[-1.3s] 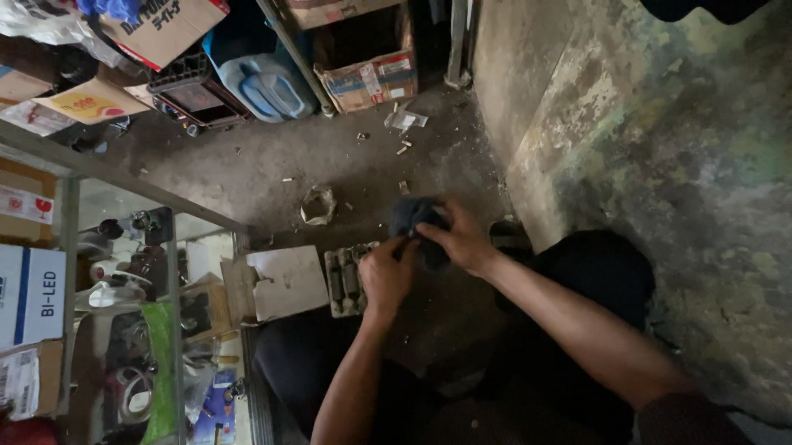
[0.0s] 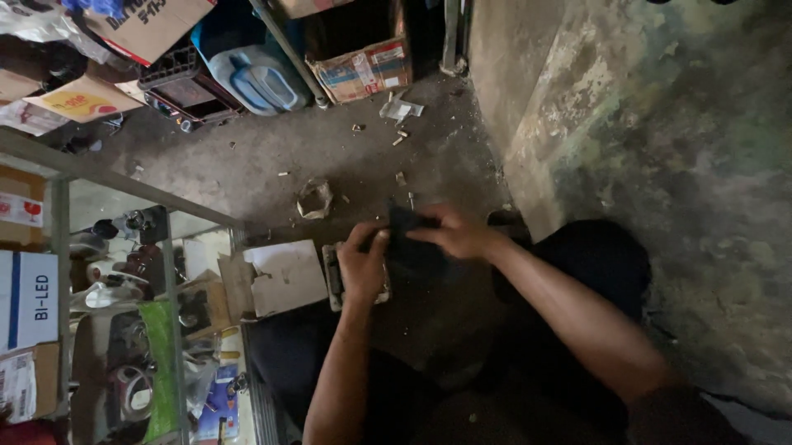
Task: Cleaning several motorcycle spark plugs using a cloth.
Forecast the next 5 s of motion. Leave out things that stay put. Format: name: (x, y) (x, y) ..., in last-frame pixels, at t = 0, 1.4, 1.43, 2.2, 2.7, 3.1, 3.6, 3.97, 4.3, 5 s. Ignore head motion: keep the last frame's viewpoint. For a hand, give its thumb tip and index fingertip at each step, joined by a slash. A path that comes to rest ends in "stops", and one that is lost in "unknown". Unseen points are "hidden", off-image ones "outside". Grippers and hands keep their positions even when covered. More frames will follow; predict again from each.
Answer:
dark blue cloth: (415, 242) (428, 225) (428, 225) (417, 242) (422, 263) (414, 250) (400, 244) (418, 235) (423, 215) (423, 208)
thin metal rod-shaped part: hidden (402, 229) (402, 229) (379, 234) (393, 244) (391, 239) (388, 231) (385, 226) (378, 206) (417, 216)
left hand: (383, 230)/(384, 222) (395, 229)/(393, 223) (394, 229)/(392, 222) (389, 241)/(381, 228) (400, 248)/(395, 235) (397, 237)/(387, 229) (373, 221)/(373, 226) (385, 227)/(381, 220) (366, 221)/(370, 221) (411, 231)/(414, 231)
right hand: (412, 237)/(403, 224) (431, 210)/(423, 207) (430, 210)/(424, 209) (436, 231)/(411, 228) (425, 254)/(412, 246) (420, 249)/(410, 245) (414, 243)/(411, 228) (428, 217)/(421, 214) (440, 195)/(427, 203) (438, 202)/(432, 199)

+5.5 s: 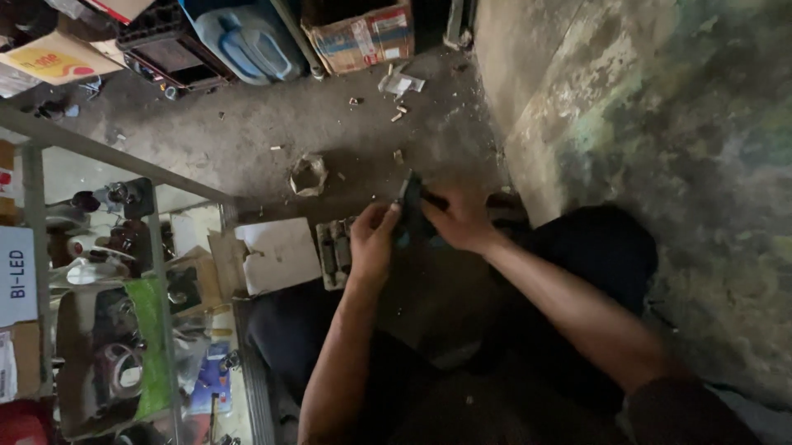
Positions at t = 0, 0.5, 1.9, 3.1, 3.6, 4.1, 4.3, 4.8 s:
dark blue cloth: (415, 209) (427, 194) (427, 202) (431, 239) (425, 236) (425, 209) (424, 202) (429, 208)
thin metal rod-shaped part: (402, 195) (405, 195) (405, 207) (385, 216) (387, 212) (370, 181) (399, 191) (408, 193)
left hand: (395, 208)/(399, 211) (397, 207)/(402, 208) (405, 219)/(396, 207) (376, 201)/(378, 208) (378, 204)/(377, 205) (353, 199)/(365, 195) (384, 209)/(387, 212) (404, 212)/(405, 212)
right hand: (421, 201)/(422, 195) (434, 188)/(437, 171) (431, 194)/(431, 186) (422, 222)/(411, 214) (423, 226)/(409, 212) (429, 201)/(421, 188) stops

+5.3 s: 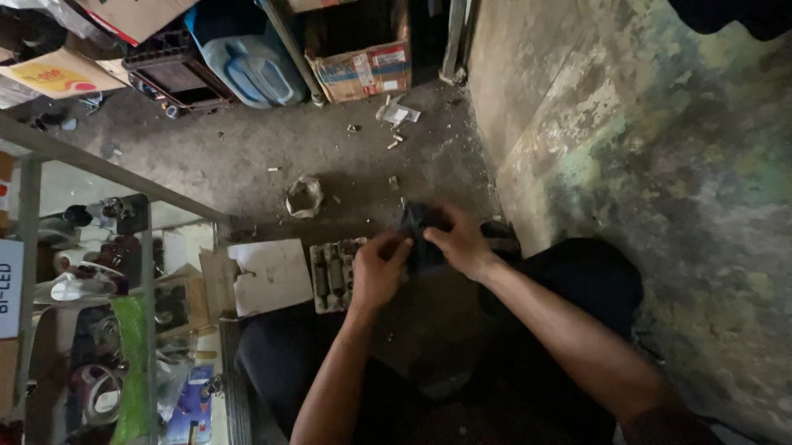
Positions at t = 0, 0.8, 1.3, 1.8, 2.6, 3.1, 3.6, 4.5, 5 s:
dark blue cloth: (422, 235) (420, 265) (425, 254) (453, 241) (440, 244) (467, 234) (443, 263) (416, 278) (415, 277)
thin metal rod-shaped part: (410, 237) (404, 236) (400, 235) (431, 239) (425, 233) (432, 234) (417, 246) hidden hidden
left hand: (406, 241)/(402, 237) (386, 236)/(384, 230) (391, 233)/(388, 229) (423, 246)/(420, 238) (408, 239)/(411, 236) (411, 243)/(417, 238) (404, 245)/(406, 236) (391, 250)/(388, 246) (391, 248)/(382, 252)
right hand: (428, 232)/(426, 215) (424, 250)/(418, 228) (425, 240)/(415, 225) (455, 222)/(456, 216) (453, 227)/(449, 218) (487, 209)/(468, 197) (446, 240)/(441, 221) (405, 273)/(402, 258) (402, 275)/(399, 260)

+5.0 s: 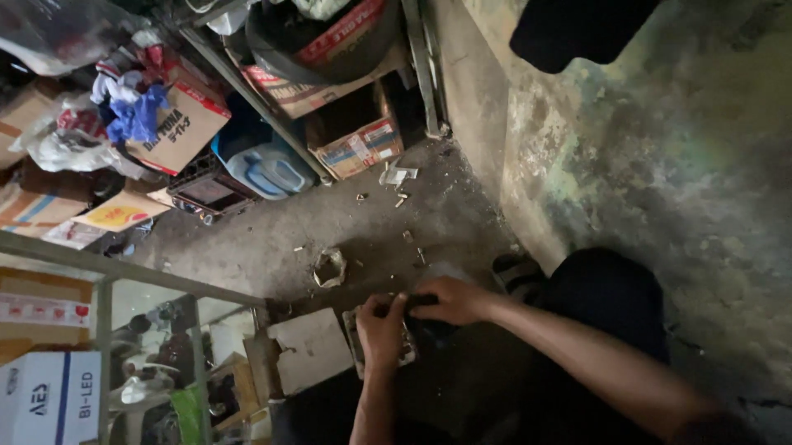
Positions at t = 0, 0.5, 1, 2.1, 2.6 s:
dark blue cloth: (428, 318) (429, 316) (426, 309) (442, 293) (439, 289)
left hand: (401, 296)/(396, 302) (401, 293)/(401, 291) (391, 288)/(395, 288) (425, 289)/(427, 293) (418, 290)/(419, 289)
right hand: (415, 317)/(411, 305) (419, 309)/(413, 300) (423, 300)/(419, 294) (439, 270)/(426, 273) (438, 269)/(430, 275)

